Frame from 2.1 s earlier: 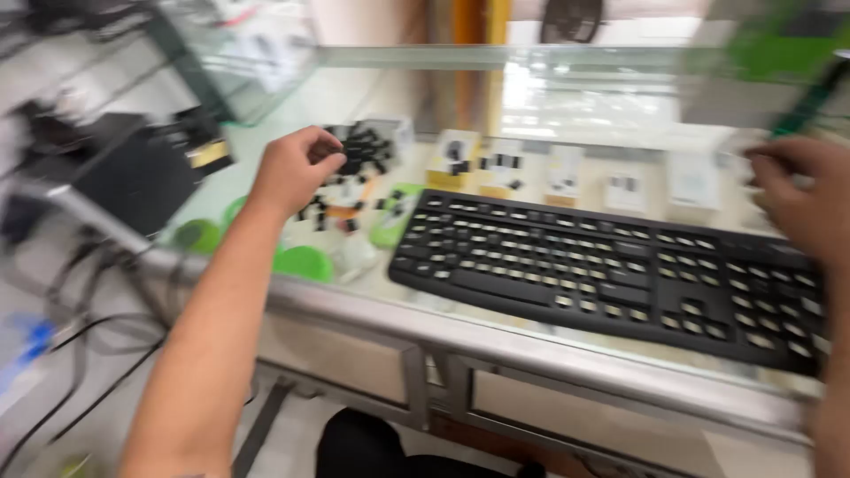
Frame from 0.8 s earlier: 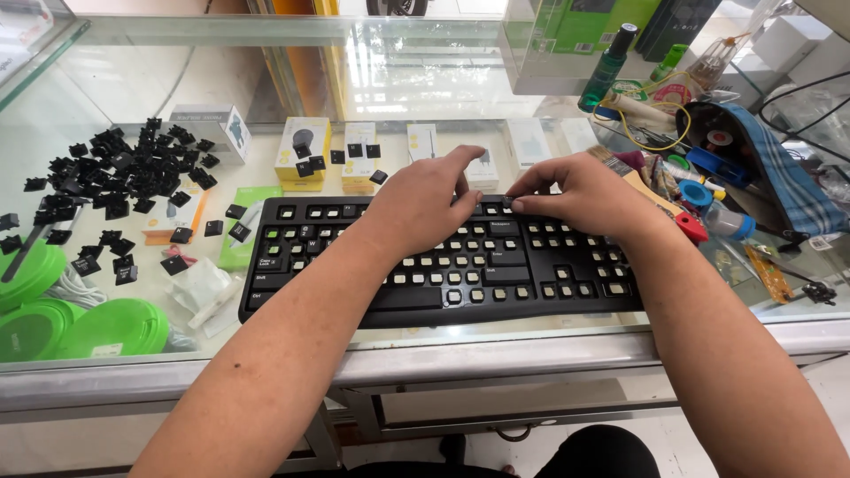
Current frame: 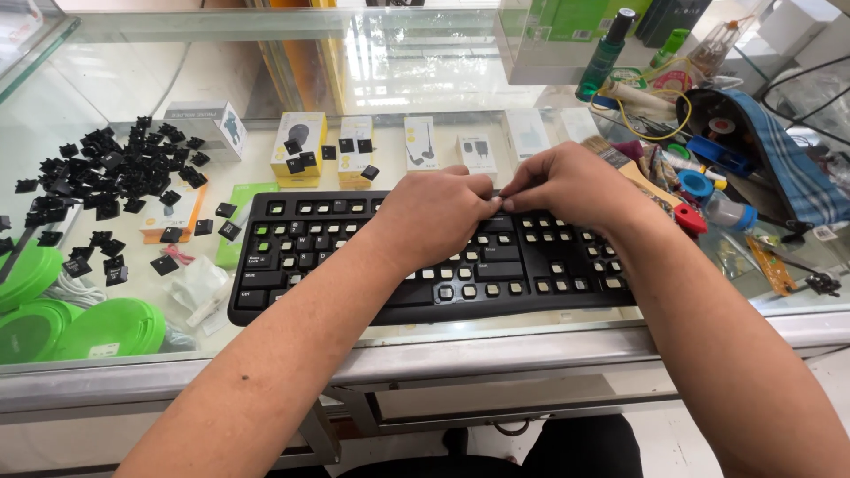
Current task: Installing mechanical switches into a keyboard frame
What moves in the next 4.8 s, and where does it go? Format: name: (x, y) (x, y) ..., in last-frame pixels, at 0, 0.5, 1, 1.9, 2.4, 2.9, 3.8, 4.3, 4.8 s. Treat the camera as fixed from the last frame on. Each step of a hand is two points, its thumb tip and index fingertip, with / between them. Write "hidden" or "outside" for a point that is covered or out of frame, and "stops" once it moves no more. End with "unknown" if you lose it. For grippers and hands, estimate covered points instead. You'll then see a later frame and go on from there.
black keycap: hidden hidden (26, 212) (27, 201) (61, 205) (54, 213) (264, 164) stops
left hand: (474, 209)/(483, 220) (422, 144)/(436, 125) (52, 220)/(42, 230) (34, 220)/(50, 217) (51, 212)/(64, 209) (44, 224)/(68, 223) (216, 149)/(216, 142) (180, 180)/(193, 182) (202, 169)/(214, 179)
right hand: (507, 207)/(508, 199) (513, 180)/(519, 183) (507, 166)/(510, 171) (514, 162)/(514, 168) (516, 171)/(519, 179) (515, 168)/(518, 172) (523, 167)/(526, 175) stops

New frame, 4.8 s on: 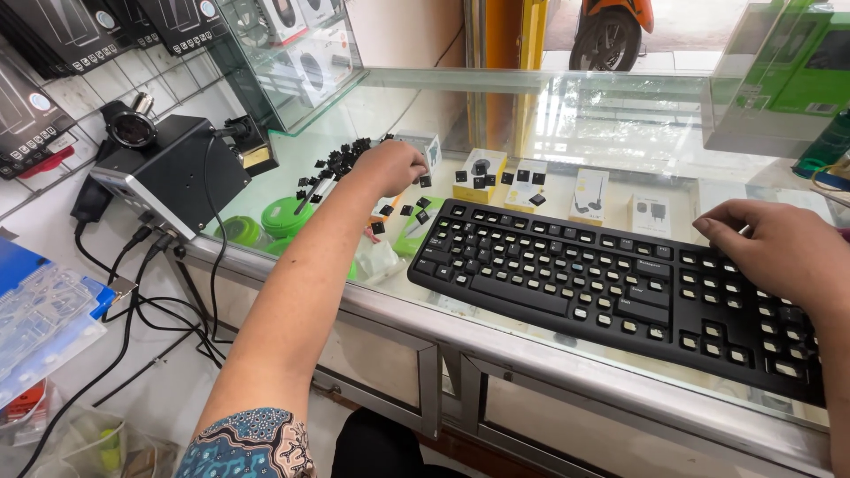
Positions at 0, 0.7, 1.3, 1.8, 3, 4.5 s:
black keycap: (425, 181) (444, 196) (454, 227) (460, 234) (462, 229) (467, 235)
left hand: (421, 169)/(425, 179) (439, 193)/(453, 200) (449, 231)/(455, 225) (455, 241)/(455, 238) (452, 237)/(457, 229) (453, 240)/(465, 238)
right hand: (703, 219)/(703, 231) (703, 219)/(704, 232) (698, 223)/(700, 237) (699, 231)/(700, 238) (679, 235)/(679, 232) (678, 249)/(675, 245)

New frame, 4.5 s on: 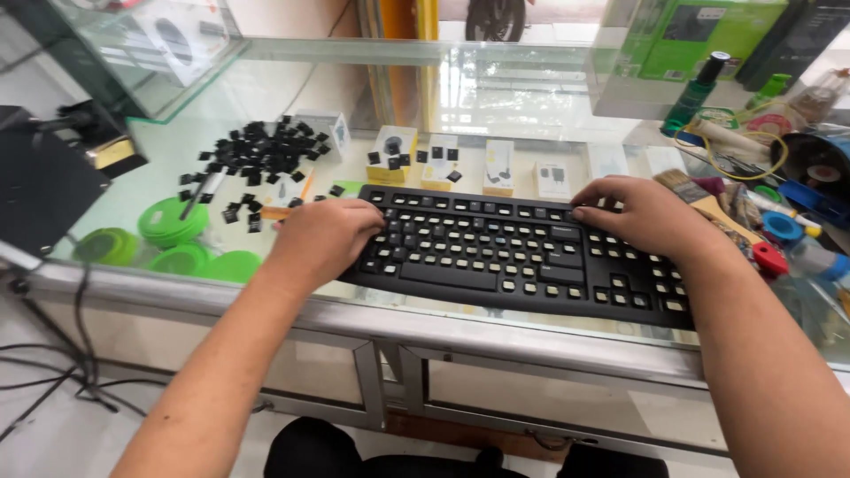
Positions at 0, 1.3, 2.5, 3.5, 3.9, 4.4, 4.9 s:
left hand: (369, 231)/(381, 228) (264, 180)/(264, 180) (259, 175)/(270, 168) (283, 157)/(287, 154) (277, 158)/(281, 160) (276, 158)/(284, 149) (284, 167)/(297, 146)

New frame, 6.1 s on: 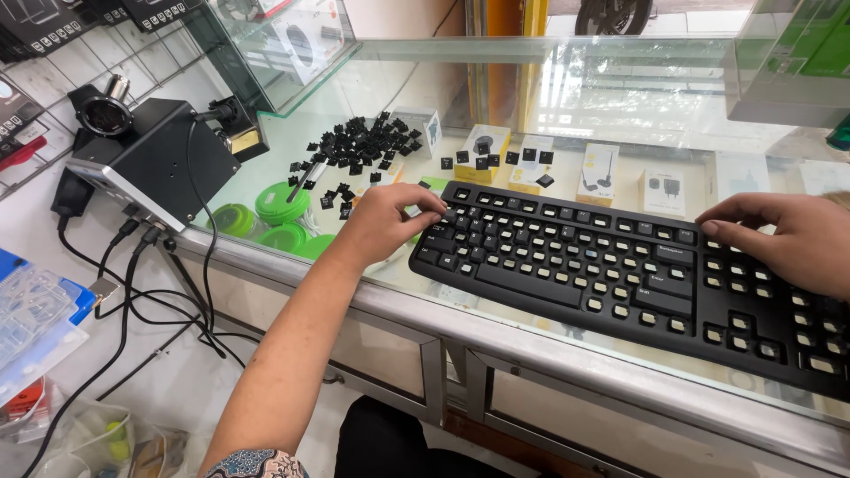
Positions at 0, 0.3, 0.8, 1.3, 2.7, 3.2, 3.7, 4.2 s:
left hand: (437, 217)/(444, 215) (436, 218)/(443, 214) (435, 220)/(440, 216) (424, 225)/(449, 218) (384, 194)/(392, 172) (367, 166)/(383, 165) (371, 167)/(383, 173) (359, 174)/(375, 183)

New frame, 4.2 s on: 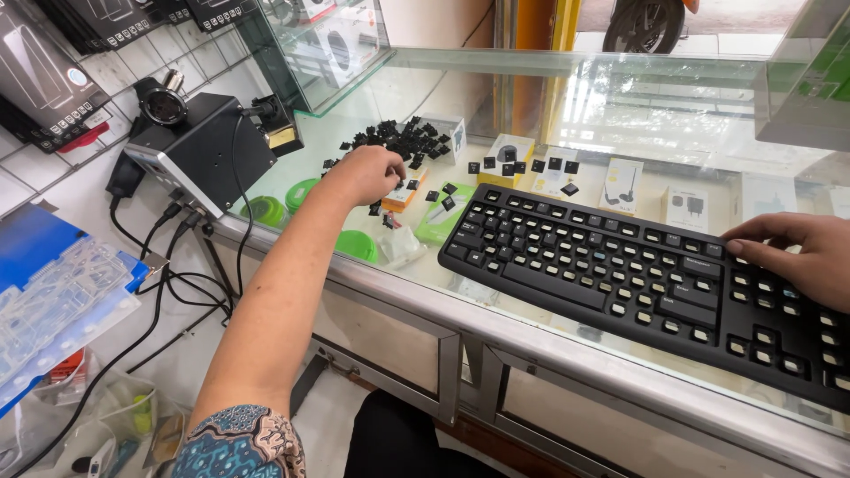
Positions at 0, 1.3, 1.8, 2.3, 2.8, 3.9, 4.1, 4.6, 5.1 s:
black keycap: (397, 178) (525, 207) (516, 209) (543, 218) (549, 220) (550, 227) (550, 228) hidden hidden
left hand: (387, 175)/(402, 185) (519, 212)/(532, 203) (508, 216)/(521, 204) (534, 226)/(549, 213) (543, 224)/(552, 221) (542, 225)/(548, 230) (542, 226)/(551, 229) (345, 172)/(349, 166) (355, 170)/(368, 159)

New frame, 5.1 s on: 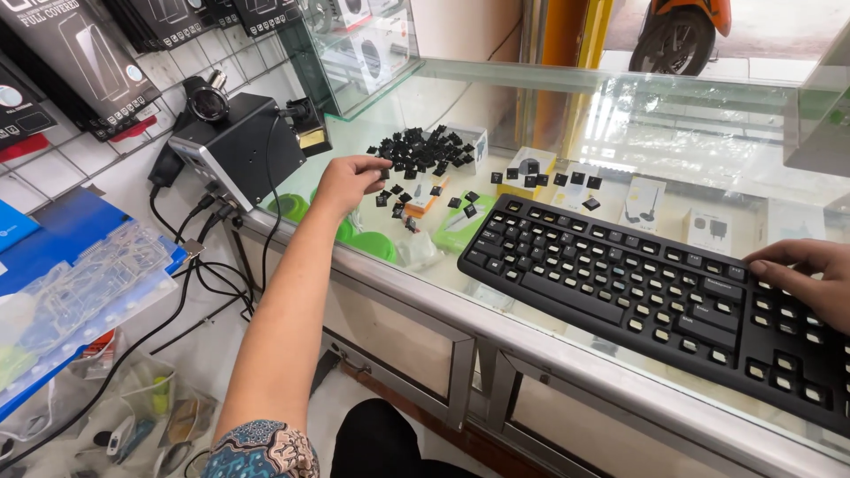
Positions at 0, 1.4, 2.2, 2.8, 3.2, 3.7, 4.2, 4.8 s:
black keycap: (385, 171) (491, 176) (492, 187) stops
black keycap: hidden hidden (354, 169) (333, 165) (443, 155) (565, 198) (615, 221) (602, 226)
left hand: (377, 174)/(390, 164) (488, 179)/(492, 180) (352, 167)/(353, 175) (330, 170)/(339, 163) (441, 156)/(446, 151) (556, 201)/(574, 197) (617, 224)/(618, 220) (593, 226)/(599, 229)

